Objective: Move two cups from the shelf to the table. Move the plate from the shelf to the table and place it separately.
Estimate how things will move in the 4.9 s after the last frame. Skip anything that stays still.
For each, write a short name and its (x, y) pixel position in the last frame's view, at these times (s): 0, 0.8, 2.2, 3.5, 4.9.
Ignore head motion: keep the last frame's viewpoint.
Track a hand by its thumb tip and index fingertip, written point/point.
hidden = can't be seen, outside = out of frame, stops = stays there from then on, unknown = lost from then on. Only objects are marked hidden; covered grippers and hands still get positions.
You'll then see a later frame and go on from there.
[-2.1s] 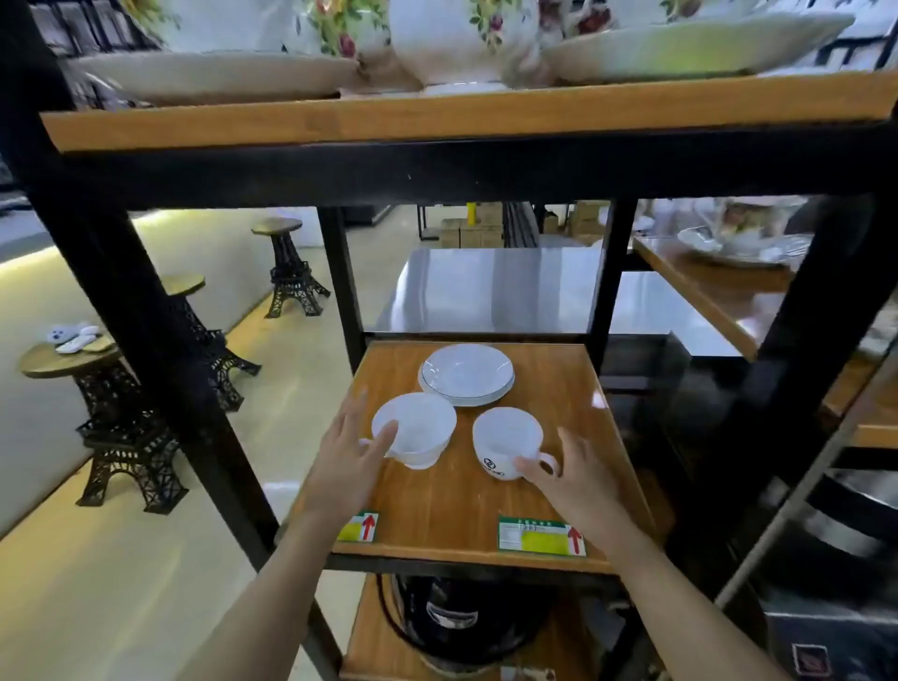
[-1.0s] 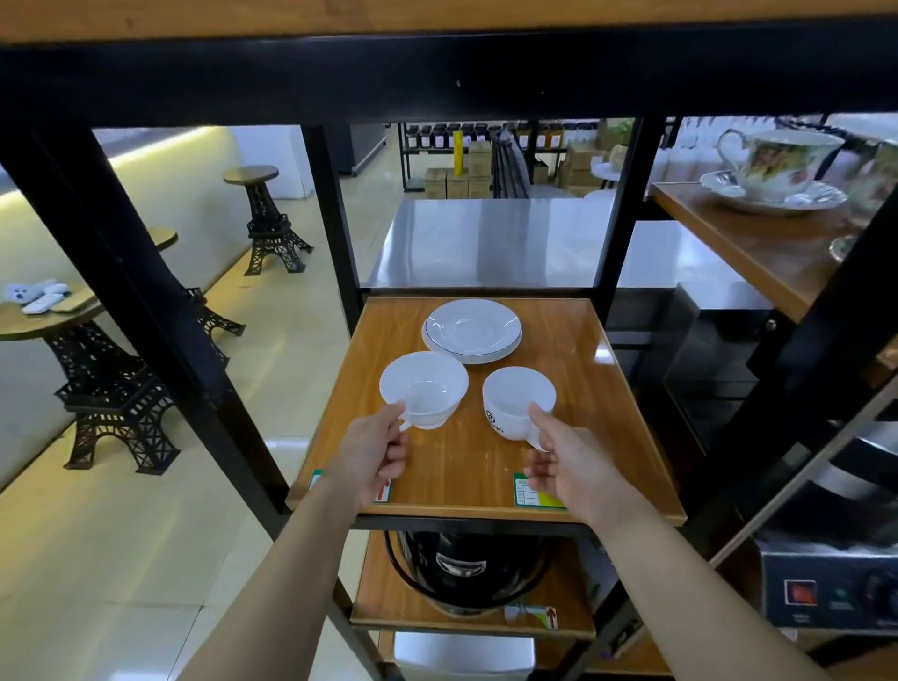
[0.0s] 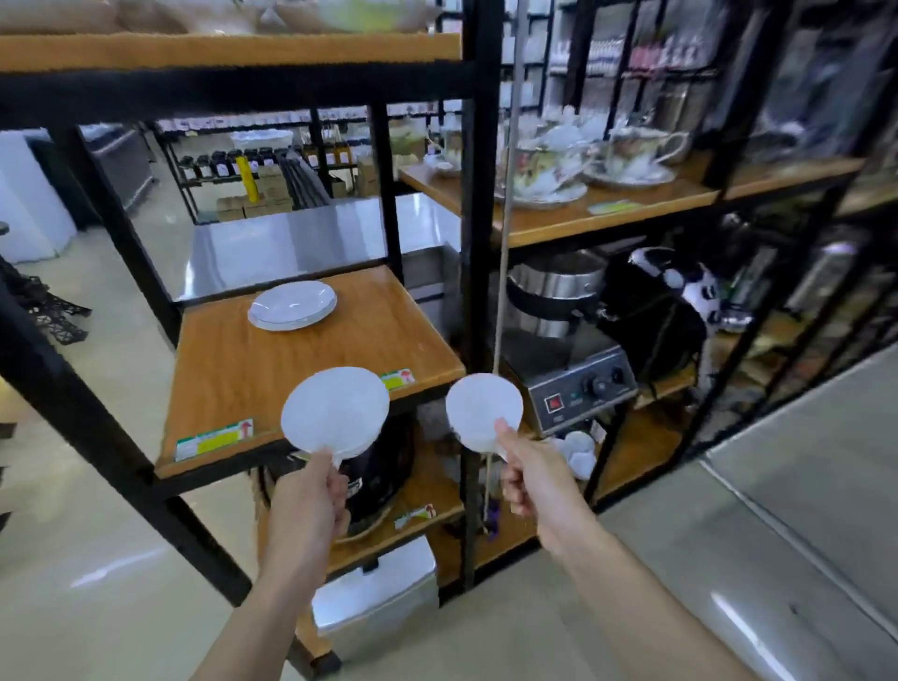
wide plain white cup: (335, 413) outside outside outside outside
small white cup with black logo: (484, 411) outside outside outside outside
left hand: (327, 447)/(321, 491) outside outside outside (305, 361)/(276, 357)
right hand: (495, 422)/(507, 462) outside outside outside (347, 345)/(362, 299)

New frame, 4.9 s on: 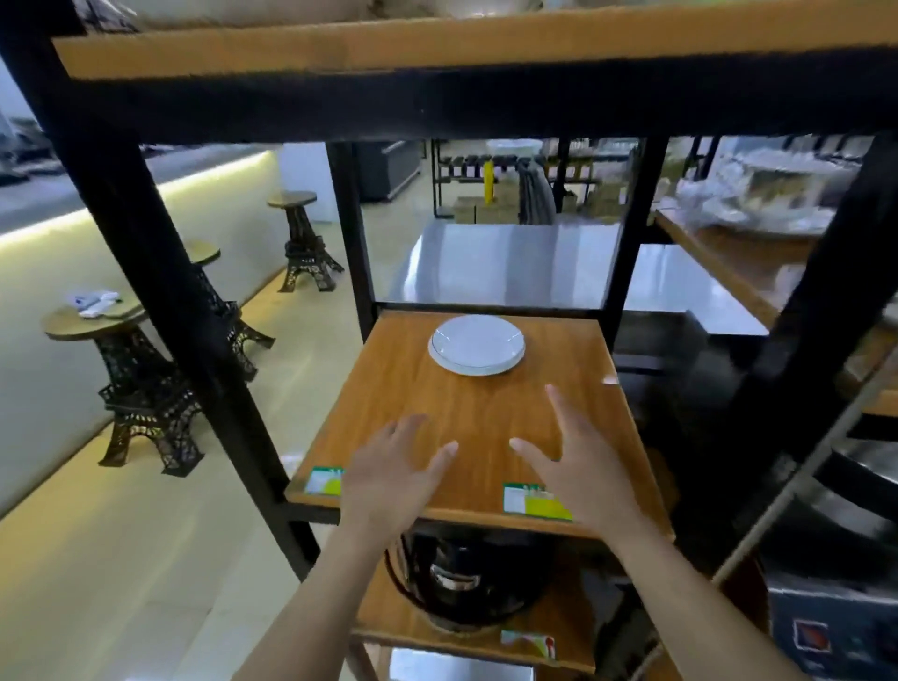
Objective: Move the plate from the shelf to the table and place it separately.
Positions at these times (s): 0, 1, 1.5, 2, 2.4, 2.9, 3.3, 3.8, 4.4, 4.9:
white saucer with dark rim line: (477, 341) (477, 341) (478, 372) (482, 380) (489, 395) (567, 535) outside hidden hidden hidden
larger plain white plate: (477, 369) (477, 369) (471, 409) (474, 424) (476, 450) (521, 622) outside hidden hidden hidden
left hand: (453, 438)/(428, 412) (428, 321)/(422, 338) (442, 354)/(429, 364) (443, 372)/(438, 373) (443, 386)/(438, 381) (502, 484)/(491, 479) outside unknown
right hand: (509, 436)/(550, 376) (501, 329)/(520, 345) (515, 362)/(516, 370) (523, 364)/(527, 367) (536, 383)/(537, 384) (651, 550)/(647, 556) unknown

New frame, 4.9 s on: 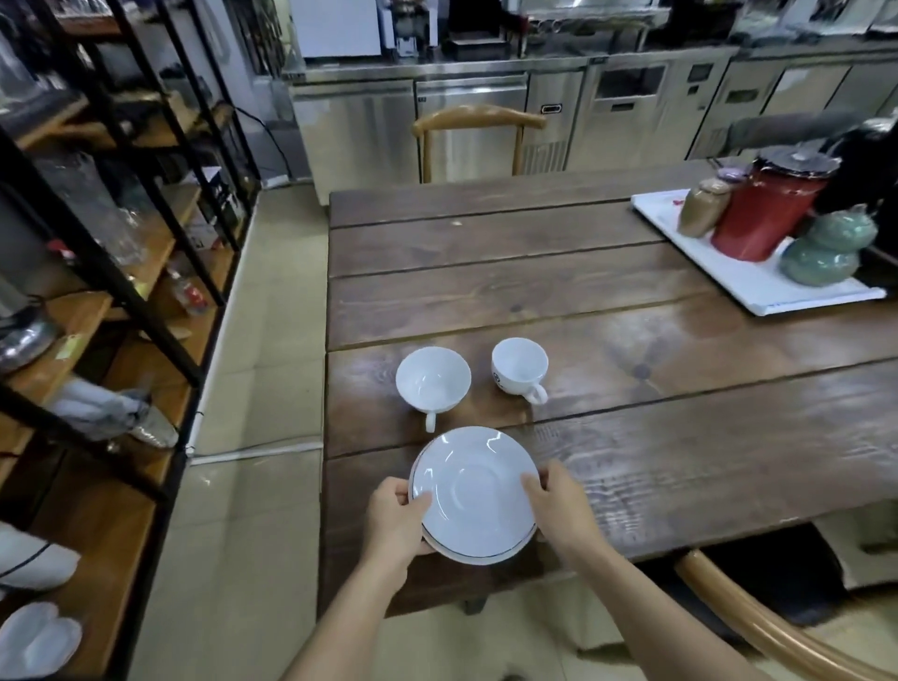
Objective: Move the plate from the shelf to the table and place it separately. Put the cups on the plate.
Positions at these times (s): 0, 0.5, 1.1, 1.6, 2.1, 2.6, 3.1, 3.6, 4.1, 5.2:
small white cup with black logo: (519, 366) (519, 366) (519, 366) (519, 366) (519, 366) (519, 366) (519, 366) (517, 363) (558, 355) (631, 413)
white saucer with dark rim line: (476, 491) (504, 477) (504, 466) (594, 429) (638, 425) (631, 430) stops
larger plain white plate: (476, 559) (517, 536) (507, 474) stops
left hand: (425, 492)/(424, 493) (456, 481)/(463, 475) (457, 474)/(441, 481) (547, 433)/(534, 439) (589, 429)/(584, 434) (584, 433)/(575, 440) (524, 354)/(500, 354) (519, 359)/(485, 357) (536, 349)/(534, 338) (610, 403)/(612, 391)
right hand: (527, 472)/(527, 484) (547, 457)/(553, 470) (544, 440)/(566, 460) (636, 412)/(645, 434) (669, 412)/(687, 434) (658, 418)/(677, 437) (589, 333)/(584, 343) (530, 329)/(525, 345) (586, 338)/(566, 344) (660, 403)/(648, 399)

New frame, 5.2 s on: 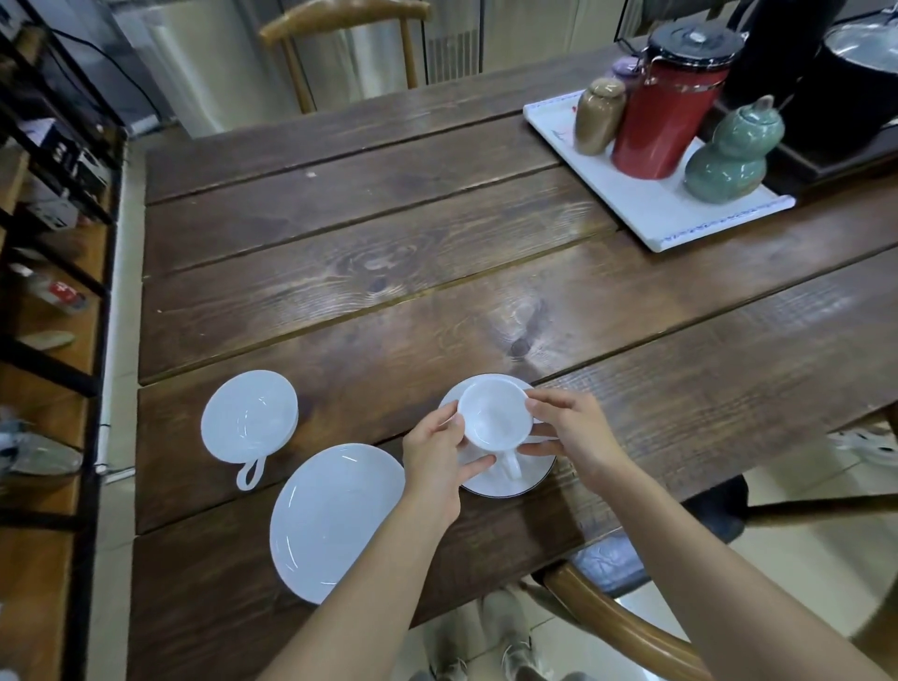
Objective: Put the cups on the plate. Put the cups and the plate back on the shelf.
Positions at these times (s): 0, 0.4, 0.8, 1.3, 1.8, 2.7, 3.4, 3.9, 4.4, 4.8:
wide plain white cup: (250, 418) (250, 418) (250, 418) (251, 418) (316, 478) (328, 513) (309, 532) outside hidden hidden
larger plain white plate: (335, 520) (335, 520) (335, 520) (335, 520) (335, 520) (335, 520) (328, 556) outside hidden hidden
left hand: (465, 413)/(466, 398) (320, 379)/(339, 376) (169, 415)/(163, 404) (194, 410)/(216, 407) (268, 481)/(278, 489) (286, 516)/(267, 503) (279, 555)/(270, 537) outside unknown
right hand: (525, 401)/(512, 397) (498, 342)/(494, 354) (377, 345)/(386, 334) (251, 376)/(267, 385) (322, 428)/(319, 433) (366, 467)/(391, 485) (335, 485)/(361, 494) outside unknown

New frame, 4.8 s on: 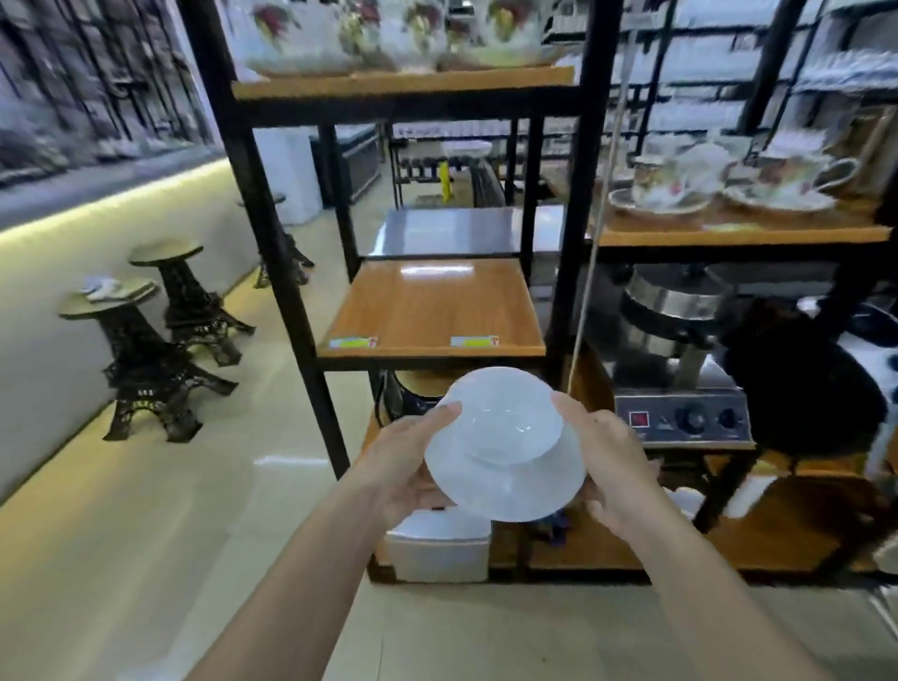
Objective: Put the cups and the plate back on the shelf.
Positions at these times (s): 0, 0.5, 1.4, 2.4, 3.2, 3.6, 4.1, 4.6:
wide plain white cup: (505, 417) (423, 288) (390, 276) stops
larger plain white plate: (505, 462) (426, 315) (391, 295) stops
left hand: (461, 405)/(466, 419) (397, 278)/(394, 293) (373, 271)/(365, 287) (476, 295)/(469, 287) outside unknown
right hand: (548, 389)/(557, 416) (452, 276)/(458, 296) (412, 265)/(418, 288) (494, 311)/(526, 285) outside unknown

